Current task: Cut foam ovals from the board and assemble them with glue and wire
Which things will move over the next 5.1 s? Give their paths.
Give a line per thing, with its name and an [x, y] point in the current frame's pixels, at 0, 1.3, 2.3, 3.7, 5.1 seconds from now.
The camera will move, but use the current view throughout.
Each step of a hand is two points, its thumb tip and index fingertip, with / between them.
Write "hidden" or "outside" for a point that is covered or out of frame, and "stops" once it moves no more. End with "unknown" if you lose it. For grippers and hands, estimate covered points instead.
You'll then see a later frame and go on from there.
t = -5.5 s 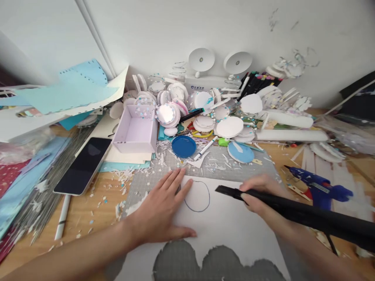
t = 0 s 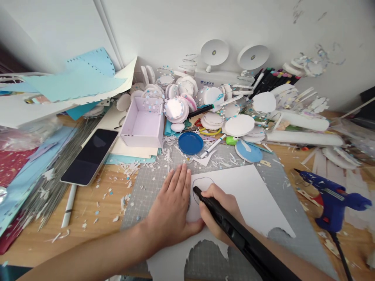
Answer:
black utility knife: [240, 238] [261, 215] [257, 215] [266, 218] [249, 178]
white foam board with cutouts: [213, 218] [212, 218] hidden [212, 221] [195, 228]
right hand: [202, 205]/[208, 205] [209, 189]/[212, 190] [205, 192]/[210, 195] [214, 211]/[214, 208] [211, 172]/[211, 175]

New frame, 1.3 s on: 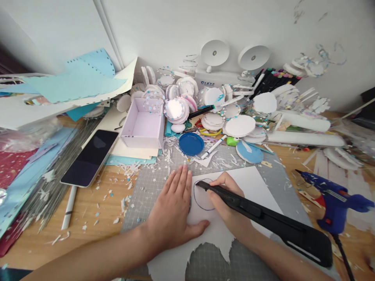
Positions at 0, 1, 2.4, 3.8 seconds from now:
black utility knife: [264, 217] [259, 217] [268, 220] [251, 179]
white foam board with cutouts: [213, 220] hidden [214, 223] [196, 229]
right hand: [210, 190]/[213, 191] [206, 194]/[212, 197] [216, 213]/[215, 210] [212, 173]/[212, 176]

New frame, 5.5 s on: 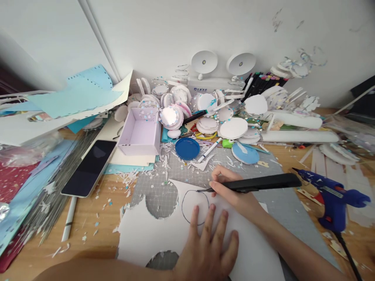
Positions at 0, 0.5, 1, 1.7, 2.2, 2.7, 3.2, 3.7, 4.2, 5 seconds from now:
black utility knife: [253, 184] [269, 177] [259, 181] [253, 209] [255, 212] [256, 207] [259, 217] [260, 217] [252, 219] [291, 214]
white foam board with cutouts: [196, 236] [196, 235] [197, 225] [195, 221] [195, 221] [195, 220] [196, 223] [193, 217] stops
left hand: [229, 248]/[236, 233] [230, 252]/[236, 232] [220, 247]/[214, 203] [190, 209]/[197, 191] [191, 209]/[196, 191] [194, 212]/[197, 191] [200, 220]/[194, 192] [199, 213]/[196, 182] [199, 212]/[196, 181] [198, 227]/[194, 183]
right hand: [212, 181]/[220, 186] [230, 170]/[231, 176] [218, 172]/[216, 175] [208, 188]/[204, 188] [210, 189]/[206, 188] [208, 186]/[207, 189] [209, 193]/[208, 195] [214, 185]/[210, 186] [208, 188]/[207, 191] [225, 183]/[225, 185]

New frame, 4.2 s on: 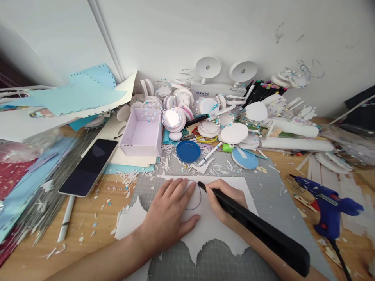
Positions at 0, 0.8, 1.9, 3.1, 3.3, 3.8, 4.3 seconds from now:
black utility knife: [252, 223] [291, 220] [253, 236] [258, 240] [258, 240] [268, 205] [254, 196]
left hand: [199, 215]/[197, 184] [198, 231]/[195, 185] [200, 222]/[192, 181] [201, 221]/[192, 181] [202, 223]/[192, 182] [190, 233]/[197, 187] unknown
right hand: [209, 191]/[207, 195] [226, 187]/[226, 189] [207, 198]/[213, 202] [205, 204]/[217, 210] [207, 204]/[218, 210] [220, 206]/[215, 198] [209, 204]/[209, 196]

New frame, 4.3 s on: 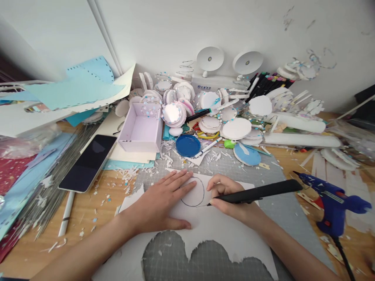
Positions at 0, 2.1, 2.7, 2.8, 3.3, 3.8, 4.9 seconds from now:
white foam board with cutouts: hidden [200, 242] [194, 220] [194, 220] [194, 220] hidden [194, 219]
right hand: [209, 200]/[209, 193] [221, 190]/[221, 183] [207, 197]/[212, 183] [205, 198]/[212, 184] [207, 198]/[212, 183] [208, 198]/[212, 183] [205, 204]/[212, 192]

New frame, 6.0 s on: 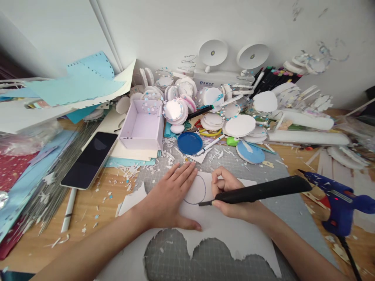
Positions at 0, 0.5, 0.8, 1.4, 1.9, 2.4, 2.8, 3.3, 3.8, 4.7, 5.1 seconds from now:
black utility knife: [258, 192] [252, 182] [251, 182] [249, 181] [248, 178] [245, 177] [242, 173] [245, 182] [249, 193] [253, 208] [260, 222]
right hand: [212, 203]/[217, 186] [210, 196]/[220, 186] [207, 193]/[222, 190] [215, 188]/[228, 190] [216, 185]/[226, 187] [213, 186]/[224, 187] [211, 187]/[221, 186] unknown

